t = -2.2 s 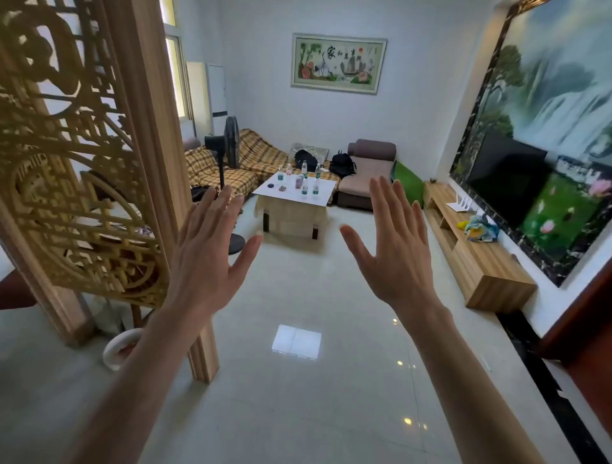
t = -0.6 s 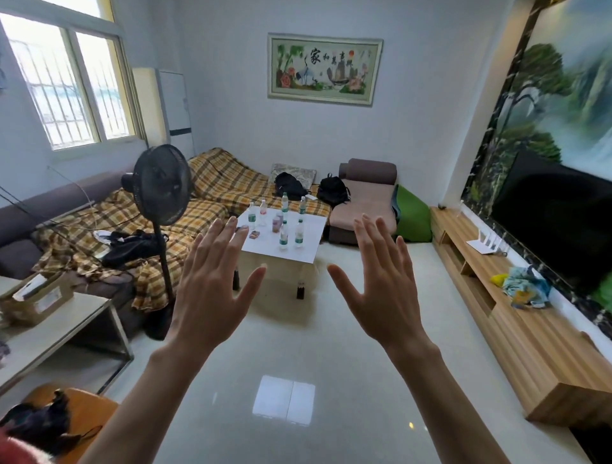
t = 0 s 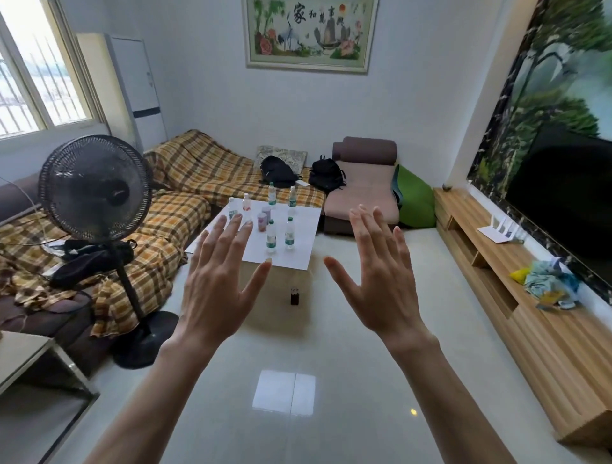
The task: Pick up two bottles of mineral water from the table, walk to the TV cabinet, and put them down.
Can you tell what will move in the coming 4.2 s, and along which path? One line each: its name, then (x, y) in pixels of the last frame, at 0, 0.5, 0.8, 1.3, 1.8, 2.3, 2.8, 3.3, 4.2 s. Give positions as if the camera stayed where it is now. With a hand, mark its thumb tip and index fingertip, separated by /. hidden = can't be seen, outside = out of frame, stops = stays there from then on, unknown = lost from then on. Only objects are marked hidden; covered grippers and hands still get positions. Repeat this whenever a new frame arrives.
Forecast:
green-capped water bottle: (272, 238) (272, 238) (272, 238) (272, 238) (272, 238) (272, 238) (272, 238) (272, 238) (277, 217)
green-capped water bottle: (290, 234) (290, 234) (290, 234) (290, 234) (290, 234) (290, 234) (290, 234) (290, 234) (294, 215)
left hand: (267, 261)/(246, 223) (292, 189)/(277, 170) (288, 179)/(275, 164) (274, 171)/(267, 159) (272, 176)/(266, 167) (278, 180)/(272, 173) (275, 195)/(270, 192) (273, 219)/(269, 218) (279, 202)/(275, 201)
right hand: (330, 256)/(357, 212) (329, 185)/(346, 160) (318, 176)/(331, 156) (294, 163)/(304, 151) (292, 165)/(300, 155) (294, 171)/(299, 163) (287, 187)/(288, 181) (288, 213)/(288, 210) (297, 200)/(297, 199)

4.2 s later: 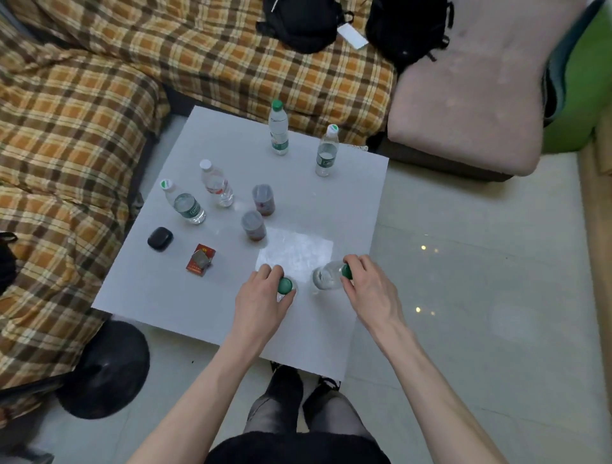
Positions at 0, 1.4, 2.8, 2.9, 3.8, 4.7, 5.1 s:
green-capped water bottle: (286, 287) outside outside outside outside outside outside
green-capped water bottle: (331, 276) outside outside outside outside outside outside
left hand: (291, 289)/(278, 286) outside outside outside outside outside outside
right hand: (348, 279)/(348, 268) outside outside outside outside outside outside

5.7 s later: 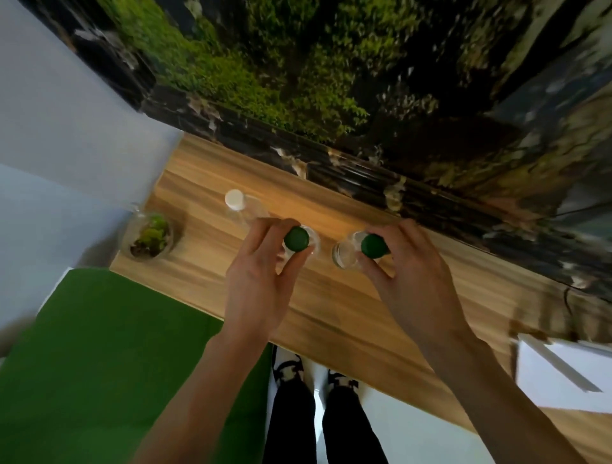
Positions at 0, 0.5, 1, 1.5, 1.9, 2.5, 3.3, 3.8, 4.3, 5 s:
green-capped water bottle: (301, 242) (325, 236) (328, 237) (351, 266) (351, 266) hidden hidden hidden hidden hidden
green-capped water bottle: (354, 250) (352, 248) (356, 248) (376, 267) (376, 267) hidden hidden hidden hidden hidden
left hand: (308, 246)/(299, 226) (329, 240)/(325, 222) (335, 241)/(326, 215) (337, 245)/(317, 178) (466, 407)/(417, 149) unknown
right hand: (362, 260)/(368, 238) (357, 258)/(359, 239) (358, 263)/(366, 229) (391, 260)/(432, 199) unknown

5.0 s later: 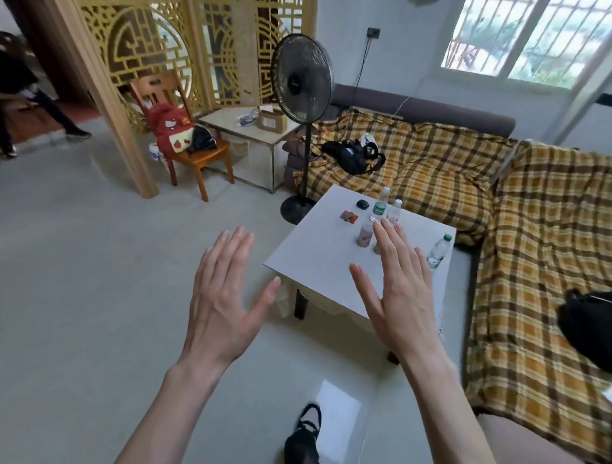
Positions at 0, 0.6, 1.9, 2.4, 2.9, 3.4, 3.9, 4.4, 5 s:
water bottle with white and green cap: (423, 274) (423, 274) (423, 274) (423, 274) (423, 274) (423, 274) (426, 255) (455, 232) (534, 271)
green-capped water bottle: (439, 252) (439, 252) (439, 252) (439, 252) (439, 252) (436, 254) (451, 254) (489, 238) (581, 306)
left hand: (272, 278)/(249, 234) (376, 187)/(367, 158) (454, 196)/(450, 184) (458, 219)/(449, 209) (445, 258)/(434, 253) (431, 267)/(428, 261) (435, 245)/(432, 240) (465, 220)/(469, 214) (553, 263)/(554, 251)
right hand: (357, 264)/(381, 224) (430, 193)/(454, 178) (482, 192)/(500, 181) (476, 210)/(481, 198) (454, 237)/(453, 226) (452, 245)/(445, 240) (459, 235)/(467, 235) (505, 213)/(514, 218) (610, 275)/outside

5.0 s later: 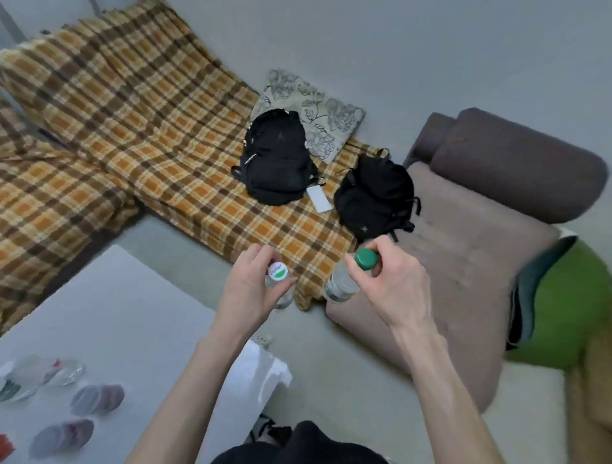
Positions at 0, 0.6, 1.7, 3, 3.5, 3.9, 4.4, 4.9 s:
water bottle with white and green cap: (281, 286) (535, 385) outside outside outside outside outside outside
green-capped water bottle: (346, 278) outside outside outside outside outside outside outside
left hand: (293, 280)/(278, 271) (599, 386)/(567, 363) outside outside outside outside outside outside
right hand: (349, 258)/(372, 264) outside outside outside outside outside outside outside

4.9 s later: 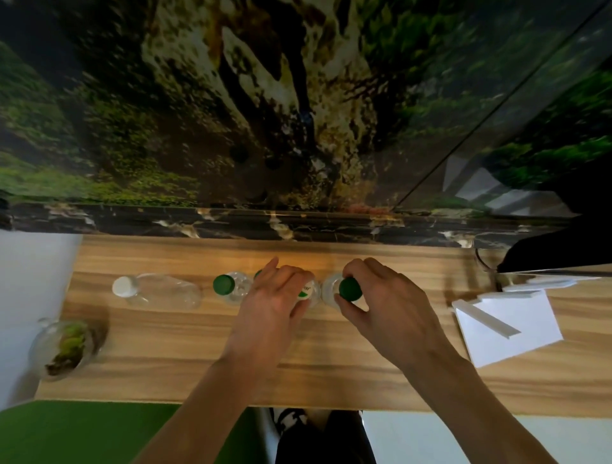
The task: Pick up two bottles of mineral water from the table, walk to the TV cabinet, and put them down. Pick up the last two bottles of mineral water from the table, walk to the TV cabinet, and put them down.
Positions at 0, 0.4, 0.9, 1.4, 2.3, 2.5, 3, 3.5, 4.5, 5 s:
left hand: (304, 304)/(310, 278) (302, 299)/(310, 274) (308, 292)/(314, 271) (310, 291)/(310, 268) (313, 333)/(288, 266) (332, 434)/(264, 285) unknown
right hand: (341, 299)/(349, 285) (338, 297)/(341, 279) (344, 300)/(346, 284) (340, 290)/(344, 271) (366, 302)/(387, 230) (488, 393)/(546, 192) unknown

